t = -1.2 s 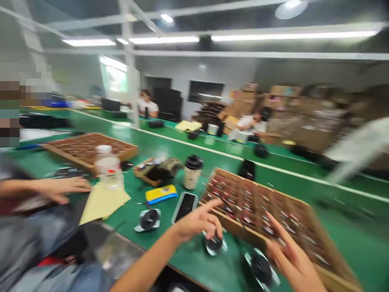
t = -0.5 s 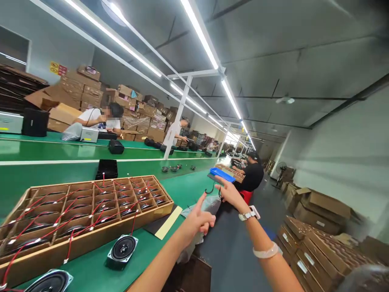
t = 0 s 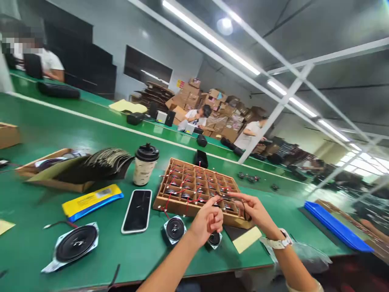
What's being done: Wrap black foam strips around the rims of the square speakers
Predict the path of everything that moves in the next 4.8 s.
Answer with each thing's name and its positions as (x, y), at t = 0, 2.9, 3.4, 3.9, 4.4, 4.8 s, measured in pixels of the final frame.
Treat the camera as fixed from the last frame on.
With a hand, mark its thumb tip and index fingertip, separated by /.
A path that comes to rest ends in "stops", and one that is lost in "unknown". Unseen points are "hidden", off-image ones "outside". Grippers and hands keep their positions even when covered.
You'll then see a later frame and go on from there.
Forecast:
black foam strip: (244, 209) hidden hidden hidden (226, 236) (218, 238)

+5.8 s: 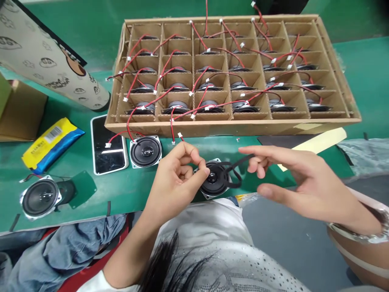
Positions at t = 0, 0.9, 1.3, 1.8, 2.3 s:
black foam strip: (232, 170) (255, 172) (260, 188) (244, 236) (232, 241)
left hand: (212, 167)/(198, 164) (202, 175)/(181, 174) (190, 187)/(166, 195) (223, 226)/(232, 218) (220, 222)/(233, 224)
right hand: (253, 181)/(242, 151) (305, 165)/(312, 167) (319, 179)/(323, 181) (263, 223)/(284, 208) (235, 243)/(282, 229)

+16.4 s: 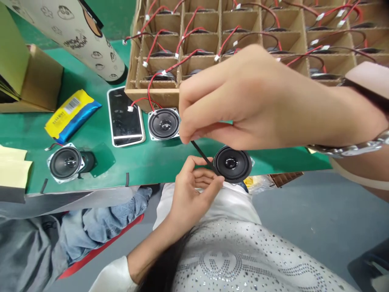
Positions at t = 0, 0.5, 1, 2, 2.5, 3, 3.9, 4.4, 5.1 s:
square speaker with red wire: (232, 164) (233, 163) (231, 164) (229, 164) (229, 164) (231, 162) (233, 168) (224, 172) (224, 167)
black foam strip: (204, 157) (202, 157) (205, 161) (207, 160) (212, 161) (211, 160) (214, 164) hidden hidden
left hand: (227, 175)/(209, 164) (224, 176)/(215, 171) (222, 185)/(220, 179) (216, 171)/(217, 166) (219, 175)/(218, 164) (220, 173)/(211, 156) (233, 226)/(237, 232) (223, 184)/(210, 170) (221, 174)/(217, 173)
right hand: (193, 124)/(192, 141) (206, 121)/(163, 146) (198, 123)/(176, 145) (200, 141)/(185, 144) (206, 139)/(187, 152) (209, 141)/(192, 150) (210, 147)/(190, 151) (208, 150)/(204, 157) (210, 154)/(219, 148)

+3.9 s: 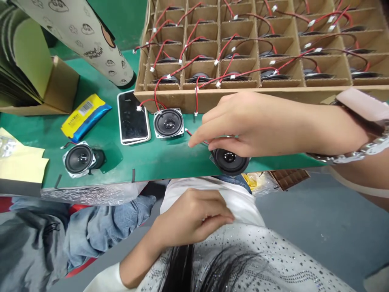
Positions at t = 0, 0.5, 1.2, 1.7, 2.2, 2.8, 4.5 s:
square speaker with red wire: (230, 157) (223, 162) (223, 158) (226, 163) stops
black foam strip: (214, 157) hidden hidden hidden hidden hidden (228, 162)
left hand: (233, 218)/(238, 224) (223, 177)/(211, 165) (221, 168)/(218, 167) (219, 167)/(226, 179) (216, 165)/(216, 166) (214, 160)/(216, 159) (188, 144)/(194, 141)
right hand: (210, 142)/(192, 146) (208, 143)/(205, 150) (210, 148)/(218, 141) (217, 151)/(221, 148) (216, 151)/(220, 150) (220, 148)/(221, 153) (369, 140)/(369, 134)

